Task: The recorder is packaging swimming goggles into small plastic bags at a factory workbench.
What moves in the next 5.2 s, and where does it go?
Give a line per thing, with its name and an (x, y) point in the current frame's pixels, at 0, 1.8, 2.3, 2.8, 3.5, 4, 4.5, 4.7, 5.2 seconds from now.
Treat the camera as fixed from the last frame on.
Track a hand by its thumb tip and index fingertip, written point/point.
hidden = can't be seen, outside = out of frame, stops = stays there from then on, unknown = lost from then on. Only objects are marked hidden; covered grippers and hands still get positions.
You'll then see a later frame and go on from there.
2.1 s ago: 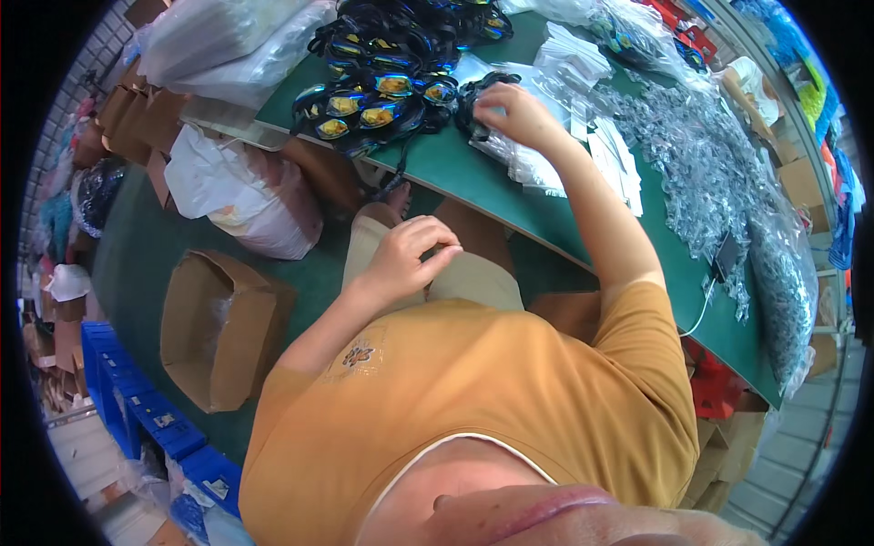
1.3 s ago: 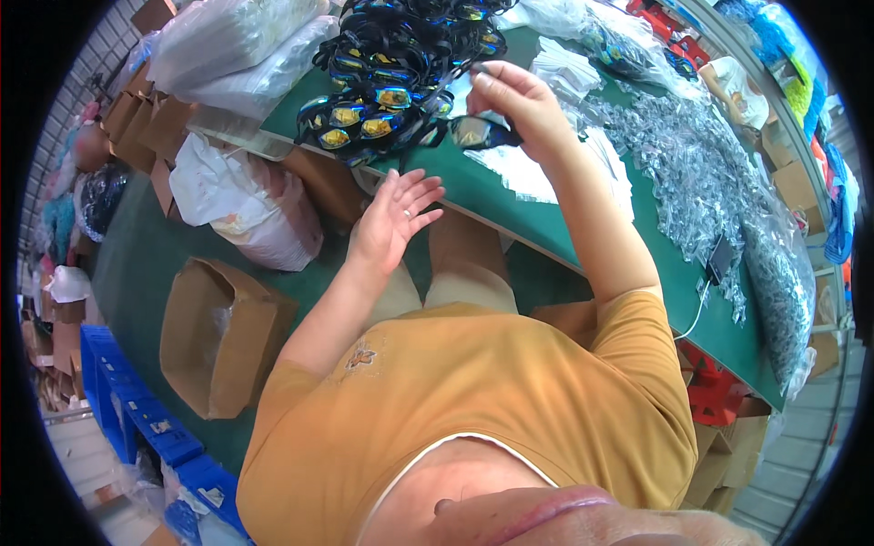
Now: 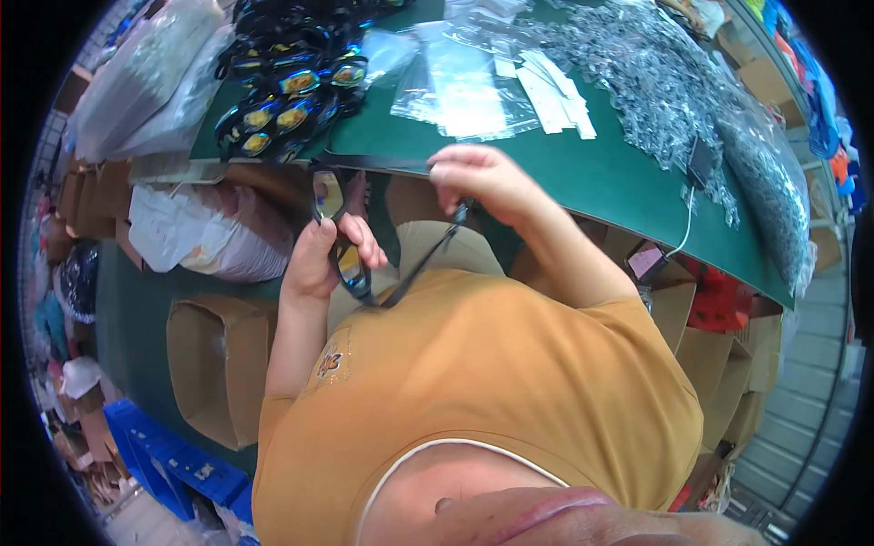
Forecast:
black swimming goggles with mirrored lenses: (339, 232) (374, 169) (396, 203) (394, 222) (409, 208) (417, 205) (416, 203) (419, 204) (419, 226)
white paper insert strip: hidden hidden hidden hidden hidden (540, 97) (529, 141) (525, 161) (413, 185)
left hand: (319, 222)/(356, 244) (359, 164)/(381, 160) (390, 195)/(399, 173) (392, 213)/(394, 204) (405, 199)/(421, 197) (413, 201)/(435, 196) (428, 224)/(431, 191) (431, 226)/(435, 205) (408, 195)/(430, 188)
right hand: (436, 173)/(426, 173) (397, 182)/(386, 147) (410, 211)/(392, 166) (570, 70)/(570, 64) (460, 194)/(443, 184) (467, 209)/(447, 195) (536, 196)/(546, 169) (540, 205)/(540, 190) (440, 236)/(435, 228)

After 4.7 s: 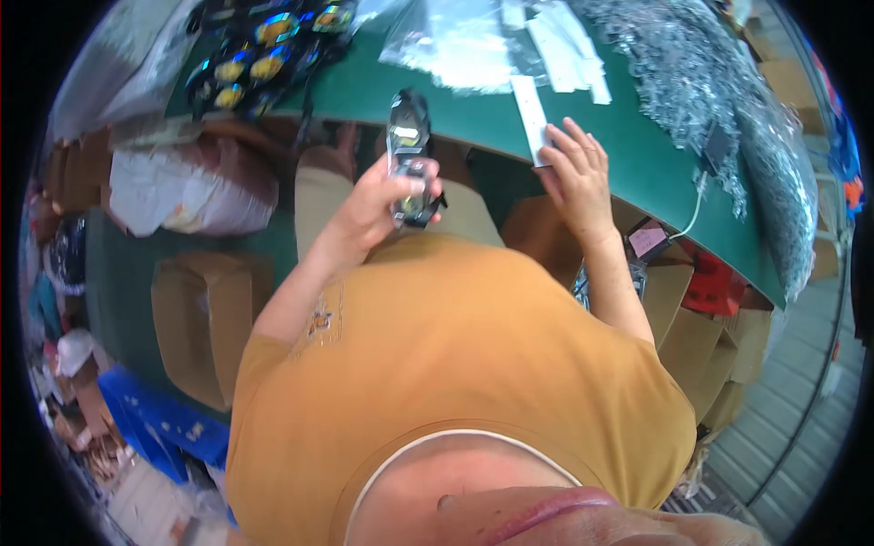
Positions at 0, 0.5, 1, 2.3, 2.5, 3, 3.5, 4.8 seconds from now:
black swimming goggles with mirrored lenses: (408, 160) (407, 183) (409, 181) (416, 172) (409, 168) (374, 152) (405, 159) (368, 218)
white paper insert strip: (533, 120) (402, 140) (402, 133) (408, 145) (402, 153) (358, 137) (404, 161) (356, 236)
white paper insert strip: hidden hidden (393, 129) (620, 89) stops
left hand: (421, 185)/(427, 161) (396, 149)/(423, 141) (404, 154)/(422, 139) (405, 149)/(429, 145) (408, 154)/(419, 143) (370, 142)/(399, 112) (421, 170)/(416, 138) (375, 184)/(403, 198)
right hand: (544, 169)/(546, 153) (430, 197)/(424, 189) (423, 191)/(429, 182) (438, 193)/(432, 181) (430, 202)/(423, 187) (444, 153)/(422, 162) (418, 88)/(419, 70) (427, 178)/(403, 184)

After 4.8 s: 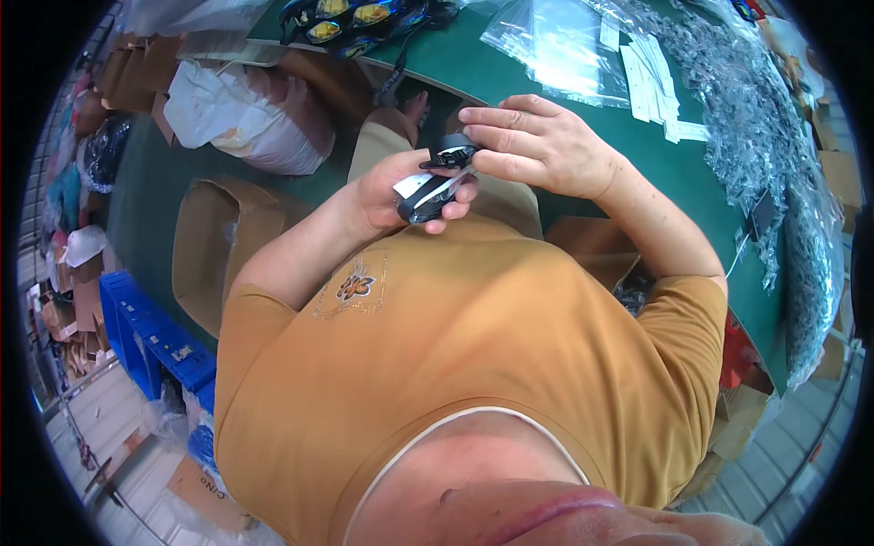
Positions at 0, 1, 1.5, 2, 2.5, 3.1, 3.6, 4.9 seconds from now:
black swimming goggles with mirrored lenses: (437, 177) (506, 152) (672, 148) (657, 155) (482, 154) (489, 151) (482, 146) (471, 186)
small clear plastic zip bag: hidden (571, 54) (581, 88) (533, 116) (441, 168) (448, 164) (455, 158) (461, 165)
left hand: (452, 148)/(475, 169) (494, 113)/(515, 148) (558, 148)/(583, 118) (485, 142)/(490, 136) (422, 169)/(422, 169) (438, 172)/(432, 168) (450, 180)/(449, 178) (452, 153)/(454, 146)
right hand: (503, 156)/(482, 153) (523, 174)/(528, 153) (621, 142)/(633, 131) (592, 156)/(609, 134) (461, 192)/(462, 170) (459, 180)/(464, 170) (461, 177)/(466, 153) (478, 207)/(495, 185)

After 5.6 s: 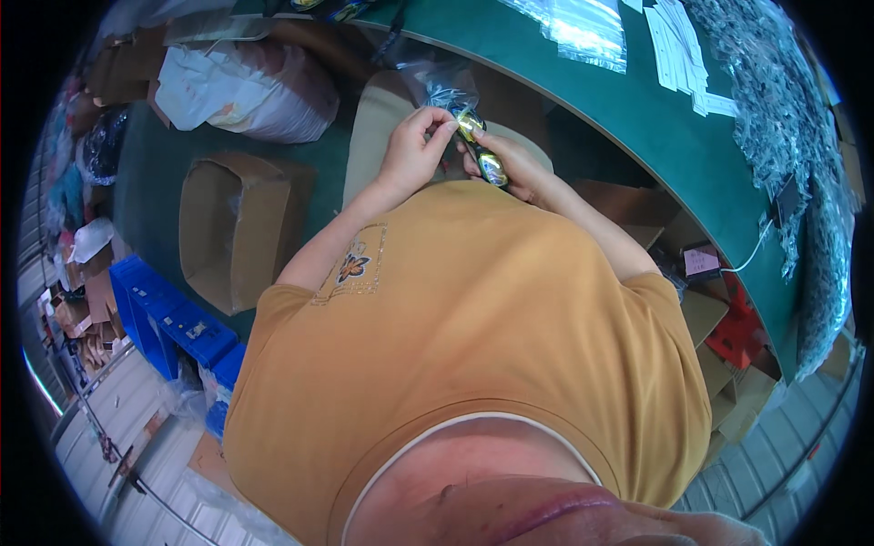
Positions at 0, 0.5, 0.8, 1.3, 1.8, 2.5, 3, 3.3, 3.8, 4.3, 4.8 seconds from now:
black swimming goggles with mirrored lenses: (481, 147) (474, 131) (488, 137) (488, 132) (478, 120) (467, 137) (466, 121) (474, 124) (474, 126) (470, 128) (458, 122)
small clear plastic zip bag: (437, 85) (435, 98) (434, 93) (460, 90) (460, 100) (434, 112) (447, 87) (454, 101) (464, 108) (457, 116) (457, 125)
left hand: (452, 129)/(450, 127) (466, 136)/(461, 131) (460, 140)/(457, 135) (460, 136)/(457, 135) (462, 146)/(463, 139) (453, 107)/(470, 114) (458, 124)/(451, 115) (452, 127)/(455, 122) (460, 135)/(459, 131) (473, 144)/(470, 135) (460, 147)/(448, 141)
right hand: (470, 132)/(461, 156) (482, 155)/(495, 133) (485, 125)/(475, 145) (483, 148)/(469, 137) (472, 153)/(480, 129) (474, 166)/(469, 157) (472, 157)/(490, 108) (487, 153)/(485, 121) (483, 139)/(481, 126) (479, 121)/(486, 117) (483, 138)/(484, 128)

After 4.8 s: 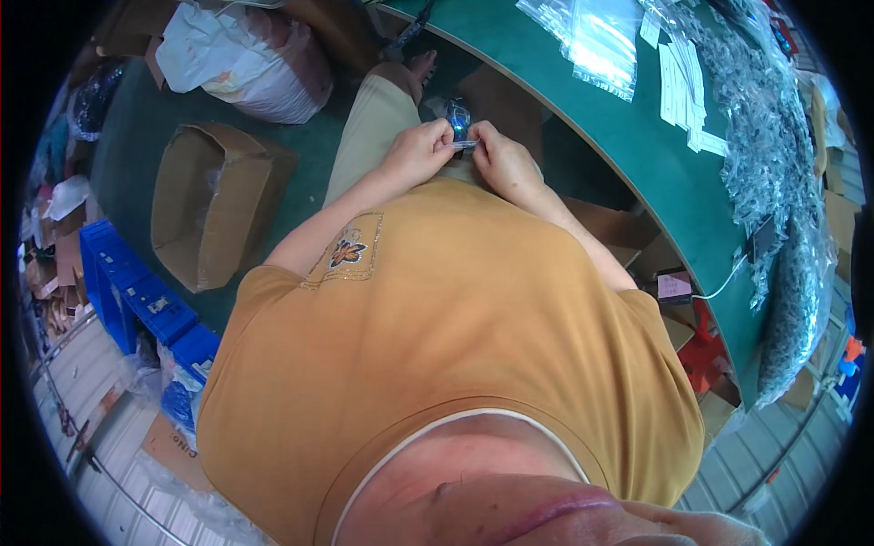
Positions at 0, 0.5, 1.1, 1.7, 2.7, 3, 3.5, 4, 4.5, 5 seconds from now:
black swimming goggles with mirrored lenses: (459, 123) (446, 194) (431, 180) (422, 187) (427, 182) (431, 179) (441, 191) (470, 188) (475, 189) (486, 182)
small clear plastic zip bag: (457, 126) (446, 197) (433, 179) (417, 188) (419, 183) (428, 180) (441, 187) (475, 178) (486, 175) (493, 167)
left hand: (456, 147)/(445, 140) (435, 209)/(414, 198) (430, 206)/(429, 193) (418, 161)/(415, 162) (386, 181)/(389, 169) (388, 200)/(389, 172) (431, 192)/(434, 187) (474, 168)/(474, 164) (473, 178)/(464, 171) (480, 159)/(483, 160)
right hand: (481, 142)/(483, 133) (463, 146)/(442, 146) (446, 141)/(423, 157) (440, 153)/(422, 162) (442, 148)/(424, 163) (448, 143)/(426, 161) (453, 149)/(432, 163) (519, 163)/(502, 155) (519, 158)/(513, 156) (538, 146)/(524, 139)

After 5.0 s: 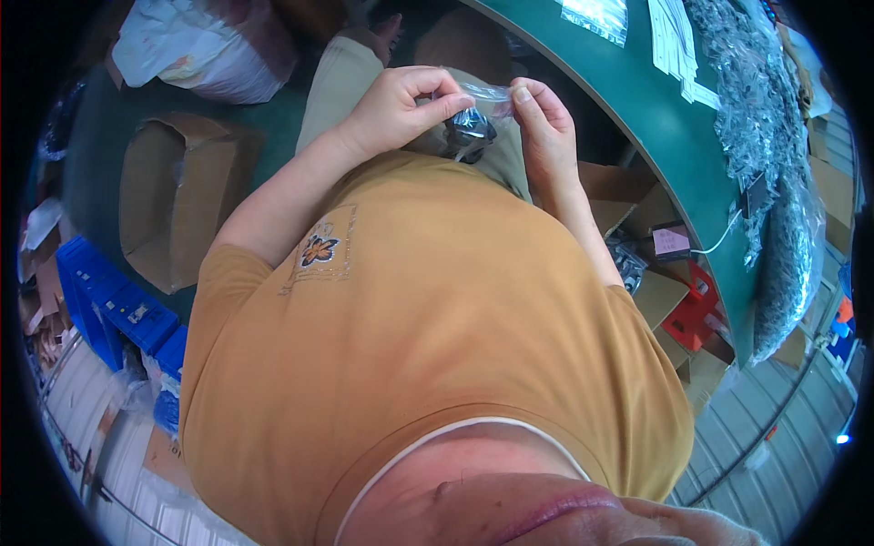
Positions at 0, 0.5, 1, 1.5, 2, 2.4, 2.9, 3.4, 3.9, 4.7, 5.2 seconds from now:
black swimming goggles with mirrored lenses: (468, 132) (472, 140) (476, 134) (469, 129) (468, 127) (469, 128) (473, 128) (477, 136) (498, 117) (491, 120) (491, 129)
small clear plastic zip bag: (475, 116) (482, 125) (486, 119) (480, 112) (477, 111) (476, 110) (481, 120) (482, 118) (499, 113) (492, 114) (492, 121)
left hand: (461, 106)/(464, 109) (472, 113)/(472, 114) (472, 129)/(481, 97) (473, 116)/(481, 82) unknown
right hand: (525, 91)/(508, 85) (523, 135)/(517, 122) (532, 123)/(526, 123) (518, 127)/(514, 120) (510, 121)/(506, 118) (513, 121)/(512, 119) (524, 119)/(522, 119) (514, 121)/(512, 110) (525, 111)/(523, 101) (511, 103)/(506, 97) (513, 116)/(506, 108)

